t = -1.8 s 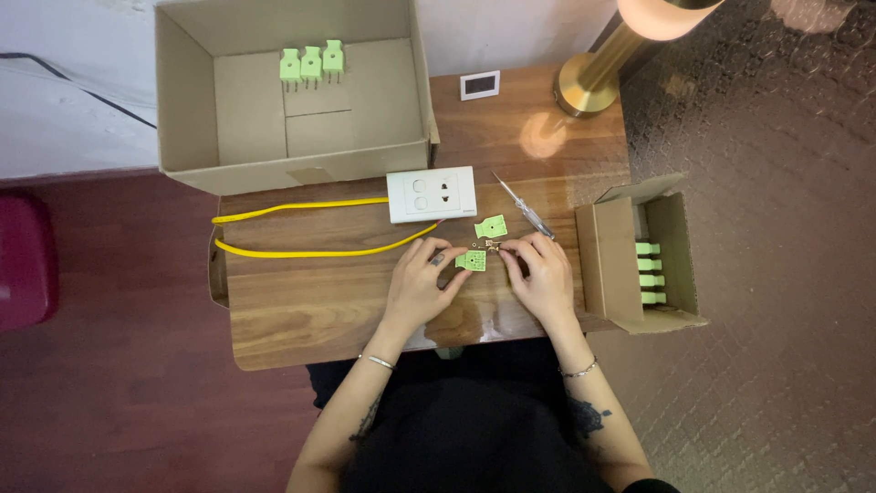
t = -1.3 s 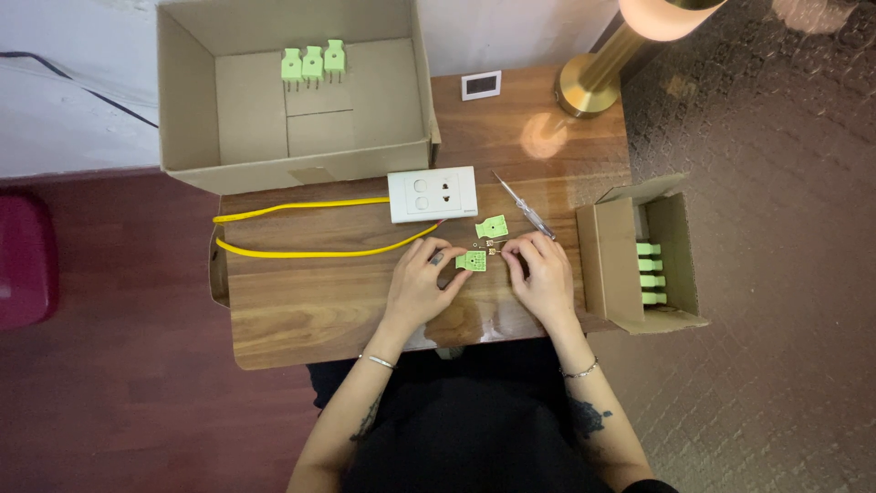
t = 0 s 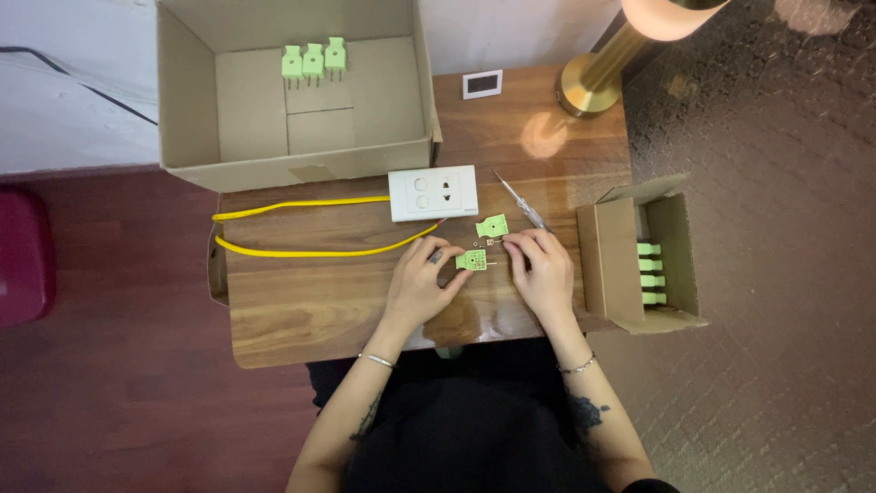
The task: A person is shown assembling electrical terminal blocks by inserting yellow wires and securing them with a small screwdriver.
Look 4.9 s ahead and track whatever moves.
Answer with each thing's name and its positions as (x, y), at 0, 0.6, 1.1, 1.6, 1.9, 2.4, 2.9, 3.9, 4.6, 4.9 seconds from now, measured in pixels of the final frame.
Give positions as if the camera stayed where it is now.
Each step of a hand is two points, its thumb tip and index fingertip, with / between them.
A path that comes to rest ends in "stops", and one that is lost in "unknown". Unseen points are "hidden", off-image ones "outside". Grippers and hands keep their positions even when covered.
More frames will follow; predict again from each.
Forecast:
green plug cover: (493, 226) (493, 226) (493, 226) (489, 226) (498, 226) (495, 227) (494, 232) (472, 259) stops
right hand: (508, 244)/(506, 244) (495, 255)/(493, 256) (500, 247)/(495, 245) (501, 239)/(491, 226) (507, 234)/(503, 221) (496, 238)/(504, 218) (495, 245)/(502, 224) (476, 272)/(477, 252) (485, 271)/(485, 266) (480, 273)/(485, 255)

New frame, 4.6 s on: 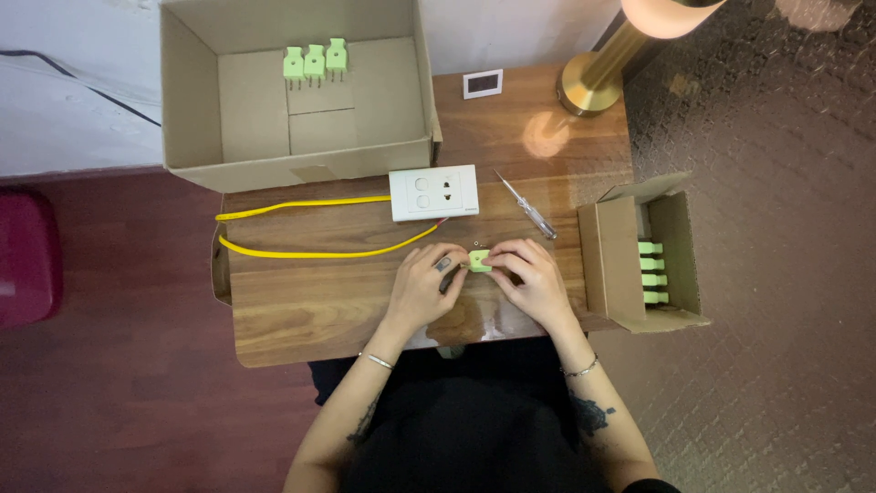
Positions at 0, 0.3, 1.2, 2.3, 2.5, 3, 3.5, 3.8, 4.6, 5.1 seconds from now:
green plug body: (478, 262) (477, 263) (475, 262) (483, 260) (483, 261) (481, 262) (480, 261) (480, 261) (475, 258) (470, 241)
left hand: (464, 271)/(469, 264) (465, 271)/(471, 258) (451, 258)/(451, 250) (474, 266)/(474, 261) (472, 271)/(472, 262) (474, 274)/(474, 262) (472, 276)/(473, 269) (470, 276)/(473, 265) (467, 269)/(471, 255) (469, 254)/(466, 243)
right hand: (486, 270)/(486, 265) (481, 273)/(486, 254) (481, 271)/(484, 252) (484, 270)/(485, 252) (484, 270)/(486, 252) (483, 270)/(485, 252) (482, 271)/(485, 252) (482, 272)/(485, 252) (496, 258)/(490, 246) (486, 248)/(486, 249)

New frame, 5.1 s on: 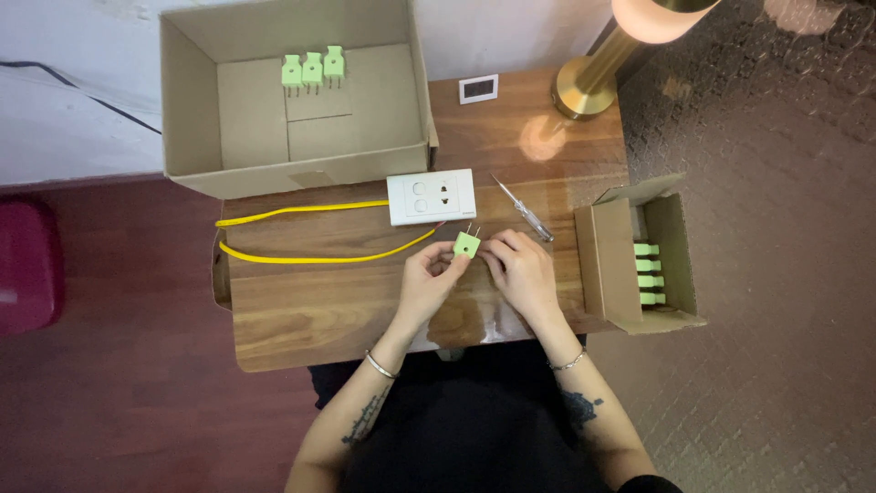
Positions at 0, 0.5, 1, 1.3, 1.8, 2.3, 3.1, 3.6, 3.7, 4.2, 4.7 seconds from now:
green plug body: (467, 245) (469, 248) (469, 246) (471, 248) (466, 245) (459, 241) (459, 236) stops
clear-handled screwdriver: (524, 211) (524, 211) (524, 211) (524, 211) (522, 220) (503, 270) (498, 264) stops
left hand: (466, 258)/(464, 247) (472, 258)/(469, 249) (475, 259)/(473, 249) (471, 260)/(468, 249) (465, 257)/(463, 247) (461, 255)/(457, 243) (461, 249)/(456, 239) (460, 250)/(455, 240) (461, 249)/(456, 239) (457, 246)/(451, 233) (455, 247)/(450, 234)
right hand: (482, 252)/(483, 253) (480, 251)/(477, 252) (476, 251)/(474, 251) (512, 233)/(516, 224) (527, 232)/(536, 228) (516, 285)/(516, 277) (509, 278)/(509, 270) (504, 276)/(502, 266) (502, 277)/(501, 265) (507, 269)/(509, 247) (499, 275)/(501, 268)

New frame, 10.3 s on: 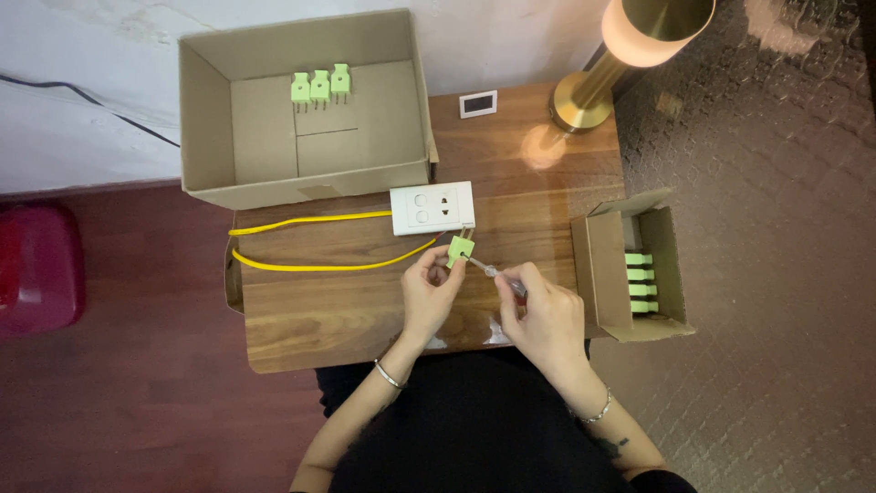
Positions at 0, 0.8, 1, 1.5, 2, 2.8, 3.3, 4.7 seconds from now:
green plug body: (460, 249) (461, 251) (461, 251) (460, 244) (467, 249) (688, 250) hidden (636, 248)
clear-handled screwdriver: (497, 274) (497, 271) (498, 272) (517, 268) (508, 235) (506, 234) (503, 241) (495, 247)
left hand: (461, 263)/(455, 249) (463, 264)/(457, 251) (466, 266)/(459, 251) (463, 259)/(455, 241) (463, 260)/(461, 249) (666, 260)/(679, 245) (637, 255)/(644, 255) (295, 98)/(301, 91)
right hand: (501, 284)/(506, 282) (496, 270)/(514, 285) (497, 270)/(514, 287) (524, 266)/(527, 271) (511, 251)/(519, 249) (519, 255)/(528, 241) (514, 246)/(524, 231) (512, 250)/(512, 240)

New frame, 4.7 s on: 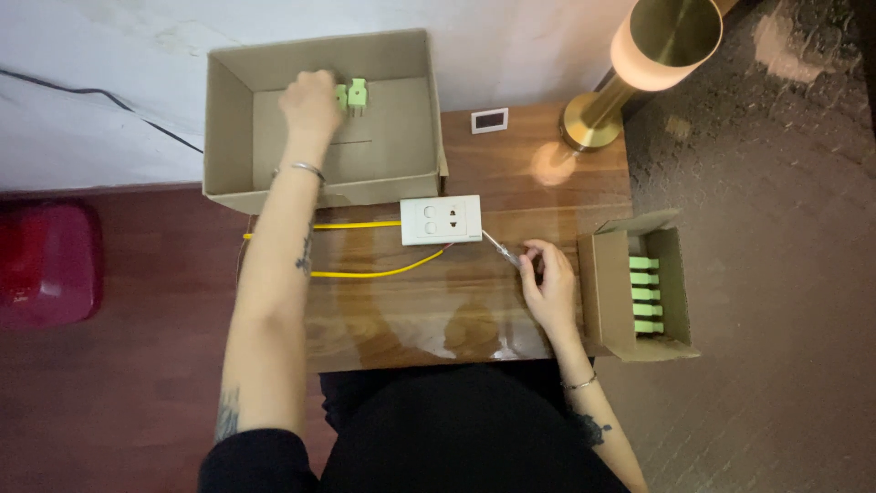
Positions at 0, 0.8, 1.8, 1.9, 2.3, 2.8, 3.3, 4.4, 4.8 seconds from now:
clear-handled screwdriver: (508, 255) (514, 252) (515, 252) (514, 251) (514, 252) (518, 254) (523, 263) (494, 263) (492, 264)
green two-pin plug: hidden (335, 118) (484, 269) stops
left hand: (321, 107)/(327, 100) (330, 141)/(322, 111) (484, 283)/(476, 281) (481, 284)/(475, 284) (483, 285)/(476, 264) stops
right hand: (525, 258)/(525, 248) (529, 255)/(529, 245) (528, 255)/(529, 244) (528, 255)/(529, 244) (527, 257)/(529, 245) (519, 265)/(529, 263) (524, 258)/(532, 257) (480, 263)/(491, 256) (479, 265)/(482, 259)

